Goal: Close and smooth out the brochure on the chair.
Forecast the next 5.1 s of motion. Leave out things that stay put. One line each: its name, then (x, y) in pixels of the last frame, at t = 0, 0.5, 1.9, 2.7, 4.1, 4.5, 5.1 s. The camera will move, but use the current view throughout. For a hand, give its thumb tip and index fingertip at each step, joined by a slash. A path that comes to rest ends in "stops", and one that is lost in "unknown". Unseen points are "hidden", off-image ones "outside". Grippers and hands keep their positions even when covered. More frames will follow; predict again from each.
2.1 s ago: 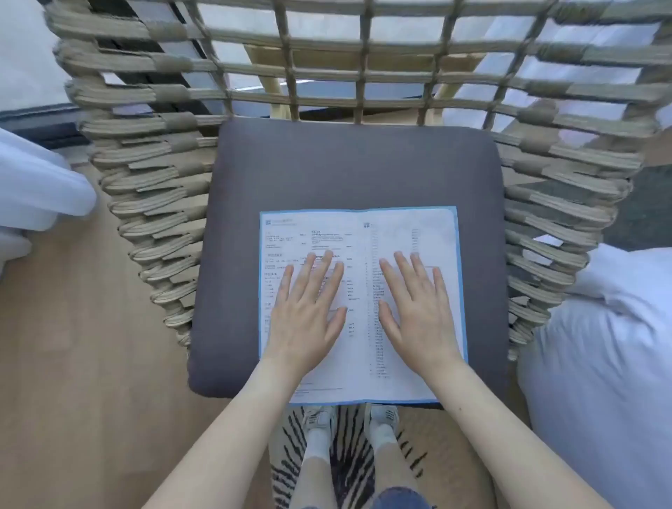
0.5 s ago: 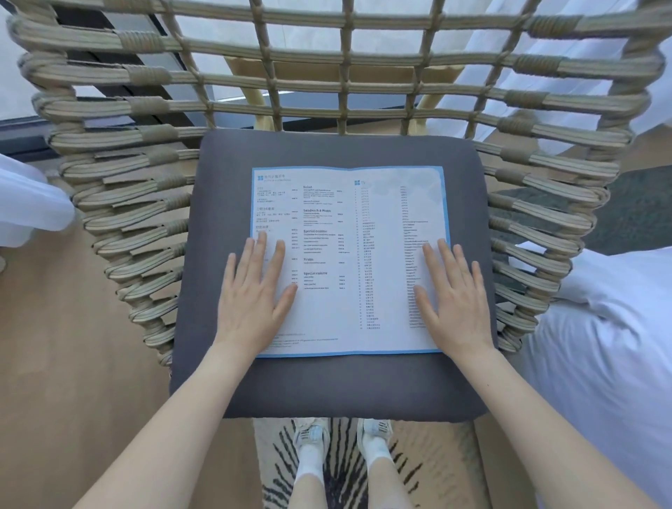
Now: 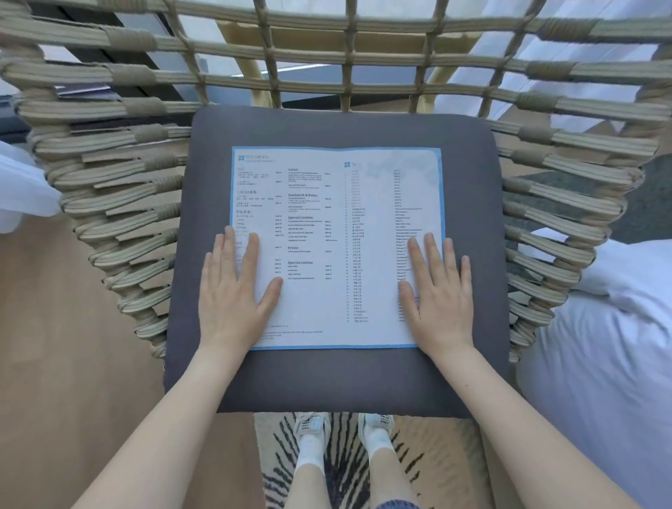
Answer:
white brochure with blue border: (338, 246) (336, 241) (412, 242) (404, 242) (405, 240) (400, 237) (380, 292)
left hand: (274, 275)/(248, 237) (262, 268)/(231, 222) (432, 252)/(435, 207) (447, 260)/(444, 227) (402, 292)/(399, 252) (388, 298)/(381, 260) (365, 360)/(358, 317)
right hand: (407, 278)/(416, 241) (401, 277)/(412, 241) (457, 305)/(482, 267) (456, 304)/(479, 267) (435, 302)/(447, 261) (409, 298)/(422, 259) (393, 356)/(403, 314)

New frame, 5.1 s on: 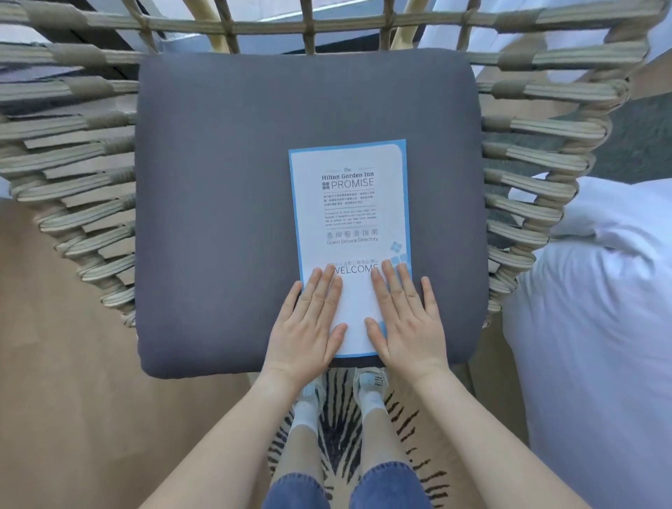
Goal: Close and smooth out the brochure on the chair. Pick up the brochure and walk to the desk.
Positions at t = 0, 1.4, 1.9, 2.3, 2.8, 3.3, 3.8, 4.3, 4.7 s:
white brochure with blue border: (353, 248) (355, 245) (353, 252) (353, 247) (355, 250) (359, 265) hidden hidden hidden
left hand: (341, 317)/(332, 275) (340, 207)/(329, 169) (331, 194)/(316, 157) (335, 212)/(314, 155) (337, 292)/(306, 240) (322, 295)/(308, 223) unknown
right hand: (370, 312)/(379, 269) (366, 202)/(371, 161) (358, 185)/(366, 147) (371, 195)/(380, 147) (381, 271)/(399, 222) (405, 297)/(410, 229) unknown

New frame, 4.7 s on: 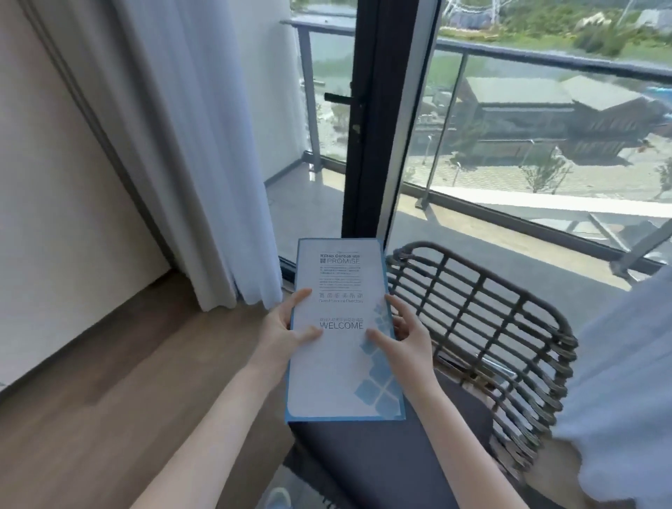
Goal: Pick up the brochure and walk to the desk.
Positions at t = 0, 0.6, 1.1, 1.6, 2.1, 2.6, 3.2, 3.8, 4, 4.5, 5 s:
white brochure with blue border: (342, 321) (41, 379) outside outside hidden hidden hidden hidden hidden hidden hidden
left hand: (321, 334)/(311, 294) (16, 410)/outside outside unknown
right hand: (369, 335)/(382, 297) (81, 366)/(69, 326) outside outside unknown

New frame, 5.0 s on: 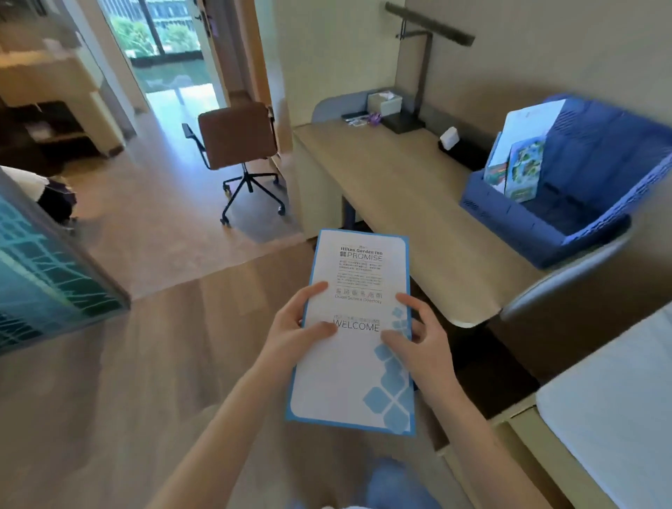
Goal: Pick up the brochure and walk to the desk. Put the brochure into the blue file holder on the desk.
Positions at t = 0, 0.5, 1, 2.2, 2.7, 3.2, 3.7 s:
white brochure with blue border: (357, 324) (399, 218) (447, 186) (558, 118) (528, 151) (519, 157) (518, 155)
left hand: (334, 329)/(328, 288) (383, 214)/(387, 190) (432, 182)/(447, 165) (525, 130)/(541, 106) (508, 166)/(522, 142) (504, 176)/(518, 150) (504, 174)/(516, 148)
right hand: (385, 335)/(396, 301) (416, 231)/(431, 210) (456, 201)/(475, 187) (558, 146)/(587, 114) (537, 177)/(554, 143) (528, 180)/(539, 147) (526, 178)/(539, 149)

